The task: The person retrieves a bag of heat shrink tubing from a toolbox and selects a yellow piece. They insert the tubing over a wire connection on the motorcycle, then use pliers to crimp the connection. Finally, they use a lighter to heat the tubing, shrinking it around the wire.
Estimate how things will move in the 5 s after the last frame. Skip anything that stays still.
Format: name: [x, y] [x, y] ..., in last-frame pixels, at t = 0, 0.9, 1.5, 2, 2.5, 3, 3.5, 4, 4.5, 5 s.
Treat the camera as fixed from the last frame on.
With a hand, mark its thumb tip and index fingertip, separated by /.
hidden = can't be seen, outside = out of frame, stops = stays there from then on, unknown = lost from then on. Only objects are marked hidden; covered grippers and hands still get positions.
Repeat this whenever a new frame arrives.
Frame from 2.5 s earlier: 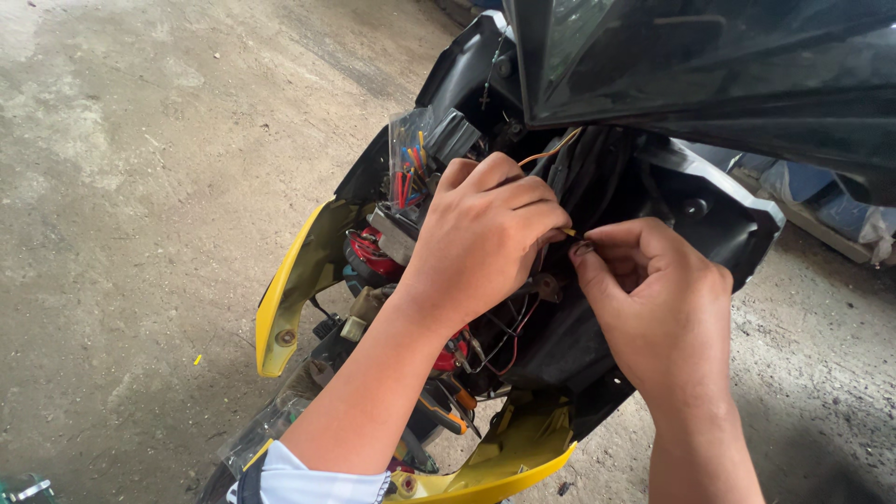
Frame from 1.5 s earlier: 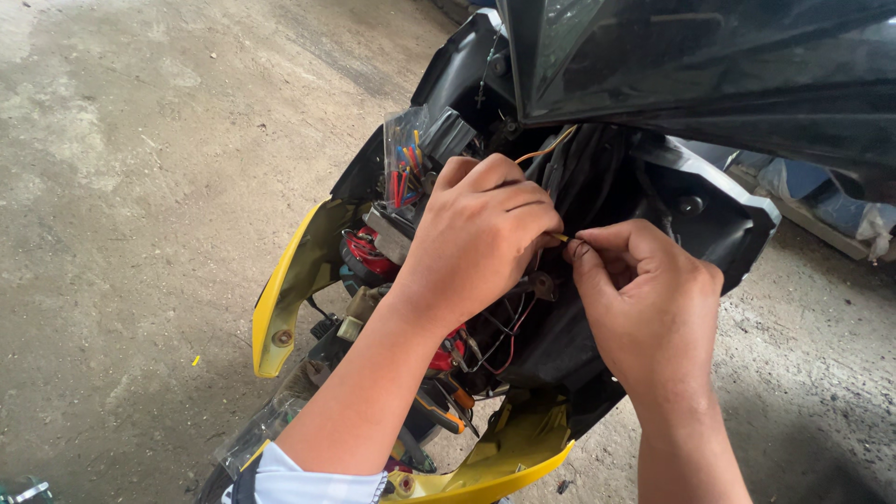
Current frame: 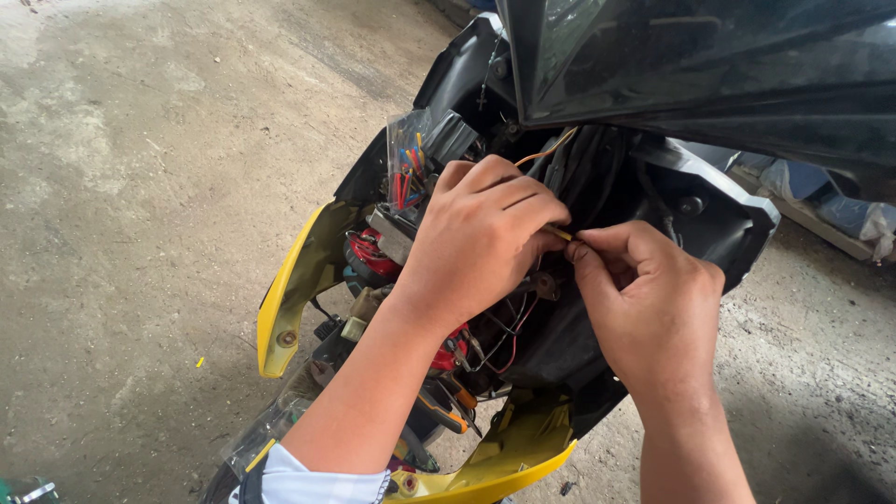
yellow heat shrink tube piece: [559, 232] [556, 234] [562, 239] [560, 239] [557, 241] [553, 235] [539, 233] stops
left hand: [556, 238]/[555, 225] [546, 240]/[546, 227] [549, 239]/[555, 232] [544, 236]/[550, 233] [545, 242]/[548, 234] [550, 243]/[554, 231] [528, 236]/[572, 210] [491, 200]/[471, 200] [224, 414]/[244, 397] [245, 435]/[248, 454]
right hand: [580, 246]/[586, 236] [573, 250]/[581, 240] [573, 249]/[581, 238] [573, 251]/[580, 241] [575, 268]/[582, 242] [572, 263]/[580, 243] [579, 283]/[591, 230] [604, 251]/[611, 275] [379, 374]/[347, 367] [268, 488]/[301, 474]

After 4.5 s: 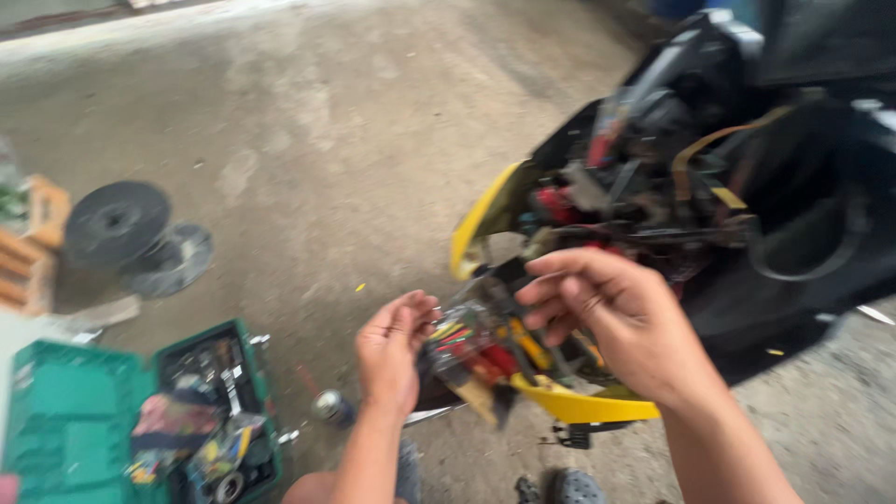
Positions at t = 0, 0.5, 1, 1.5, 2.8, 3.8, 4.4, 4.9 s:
red lighter: hidden hidden [486, 363] hidden [462, 348] [530, 309] [520, 302] [627, 273]
clear bag of heat shrink tubing: [462, 333] [462, 333] [462, 333] [448, 328] [461, 306] [512, 279] stops
left hand: [405, 306]/[420, 299] [407, 333]/[404, 349] [399, 348]/[389, 337] [454, 373]/[442, 340] [442, 346]/[439, 338] [449, 359]/[425, 329] [439, 338]/[424, 323] [447, 343]/[434, 328]
right hand: [565, 278]/[538, 270] [429, 368]/[451, 368] [505, 335]/[515, 325] [475, 380]/[493, 358] [474, 366]/[487, 359] [542, 306]/[544, 303] [536, 305]/[541, 296] [581, 268]/[619, 286]

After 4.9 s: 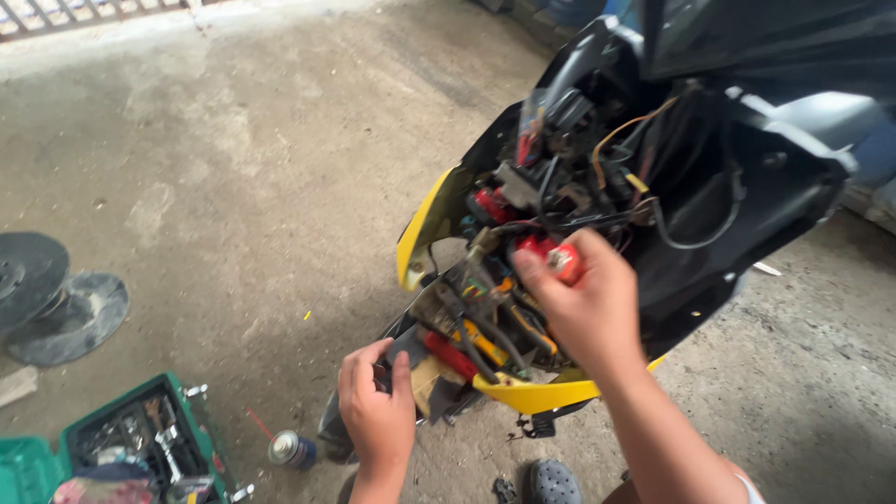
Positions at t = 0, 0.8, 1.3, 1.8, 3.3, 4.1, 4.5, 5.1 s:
yellow heat shrink tube piece: [637, 183] [637, 183] [593, 169] [596, 172] [604, 182] [578, 177] [579, 174] [572, 174]
red lighter: [563, 262] [662, 244] [605, 232] [578, 286] [698, 267] [550, 232] [579, 218] [552, 206]
black sleeved wire: [699, 244] [659, 225] [637, 215] [618, 221] [618, 255] [593, 245] [593, 238] [586, 231]
left hand: [402, 356]/[387, 342] [628, 225]/[628, 170] [601, 185]/[581, 164] [597, 172]/[582, 156] [604, 180]/[591, 192] [572, 171]/[562, 180] [574, 167]/[550, 191] [561, 167]/[541, 176]
right hand: [521, 262]/[557, 274] [651, 247]/[667, 233] [608, 232]/[616, 203] [600, 256]/[560, 270] [719, 226]/[666, 247] [576, 210]/[539, 222] [607, 183]/[571, 215] [577, 182]/[547, 197]

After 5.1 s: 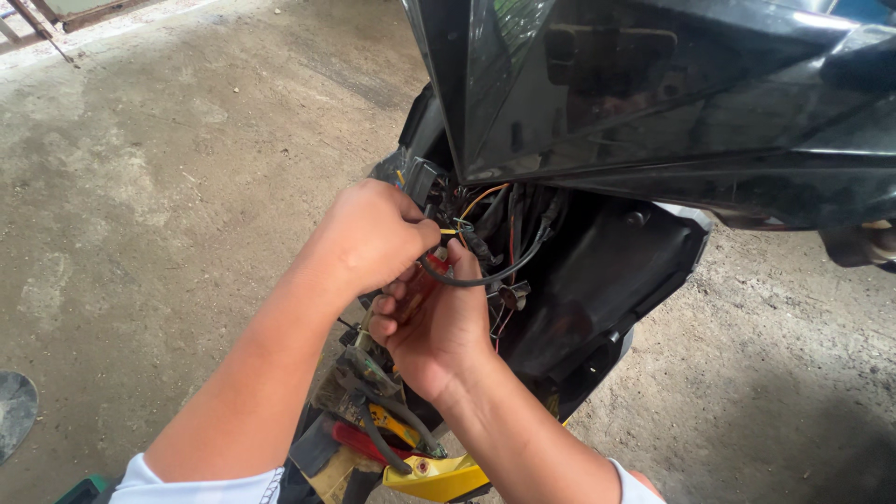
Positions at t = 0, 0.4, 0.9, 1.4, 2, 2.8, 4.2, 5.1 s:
black sleeved wire: [483, 281] [481, 286] [470, 282] [471, 284] [469, 279] [473, 286] [467, 288] [463, 281]
left hand: [430, 230]/[417, 236] [435, 232]/[419, 254] [427, 230]/[409, 242] [425, 235]/[417, 249] [423, 227]/[420, 244] [422, 227]/[415, 247] [415, 240]/[415, 250] [408, 231]/[406, 232]
right hand: [455, 239]/[416, 273] [451, 234]/[415, 266] [451, 238]/[421, 282] [435, 249]/[417, 268] [438, 251]/[418, 270] [450, 246]/[411, 276] [473, 248]/[423, 263] [455, 251]/[414, 266]

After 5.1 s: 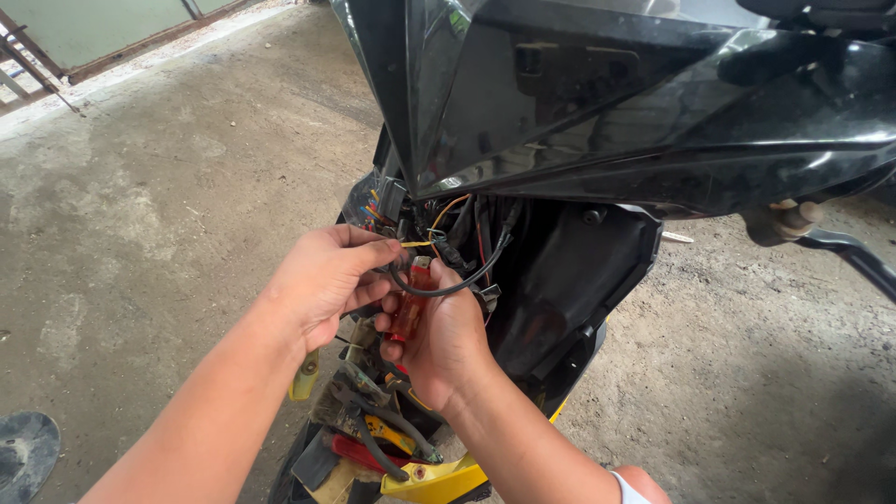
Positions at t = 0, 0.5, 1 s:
left hand: [392, 246]/[392, 247] [390, 223]/[387, 253] [399, 241]/[395, 255]

